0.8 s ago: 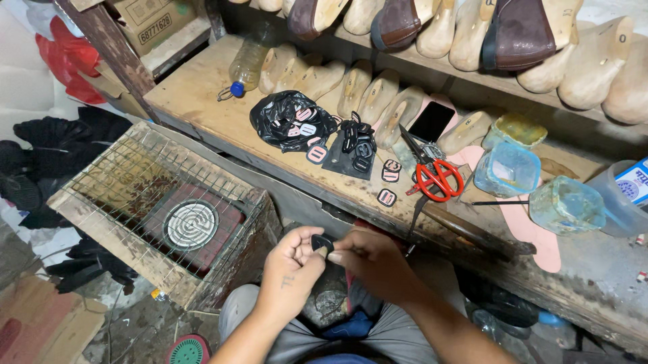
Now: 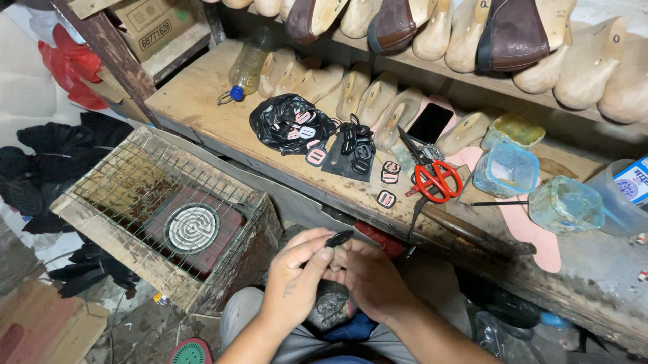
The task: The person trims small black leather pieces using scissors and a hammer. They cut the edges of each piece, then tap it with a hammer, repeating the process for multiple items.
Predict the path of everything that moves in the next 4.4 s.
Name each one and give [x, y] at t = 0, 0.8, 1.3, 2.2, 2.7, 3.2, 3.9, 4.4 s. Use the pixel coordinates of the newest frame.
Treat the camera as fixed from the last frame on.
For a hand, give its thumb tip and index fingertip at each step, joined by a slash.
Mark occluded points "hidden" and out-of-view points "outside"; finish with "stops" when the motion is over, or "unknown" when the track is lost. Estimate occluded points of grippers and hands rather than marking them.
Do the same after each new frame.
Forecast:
small black leather-covered buckle: [339, 239] [335, 245] [330, 248] [328, 238] [333, 246] [333, 254] [337, 255] [344, 252]
left hand: [329, 254]/[339, 245] [330, 258]/[336, 247] [330, 260]/[333, 238] [318, 251]/[316, 236] [318, 245]/[328, 239] [322, 251]/[326, 244] [325, 250]/[332, 254] [328, 253]/[337, 255]
right hand: [342, 253]/[328, 254] [342, 254]/[339, 247] [342, 268]/[336, 258] [348, 246]/[338, 245] [345, 251]/[348, 262] [339, 265]/[347, 277] [345, 260]/[344, 264] [346, 255]/[346, 236]

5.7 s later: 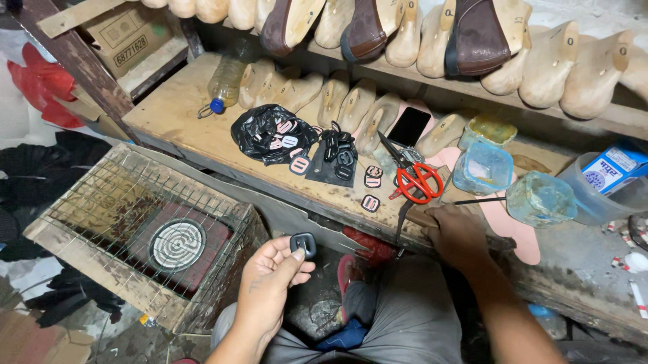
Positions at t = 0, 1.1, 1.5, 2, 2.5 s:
small black leather-covered buckle: [303, 245] [298, 230] [313, 246] [302, 232] [317, 245]
cobbler's hammer with wooden handle: [437, 223] [355, 268] [362, 268] [353, 271] [358, 267]
left hand: [300, 252]/[301, 242] [295, 236]/[296, 234] [303, 254]/[307, 245] [291, 237]/[297, 227] [303, 253]/[309, 247]
right hand: [424, 231]/[428, 214] [323, 271]/[336, 271] [338, 278]/[339, 257] [328, 279]/[328, 266] [331, 278]/[326, 267]

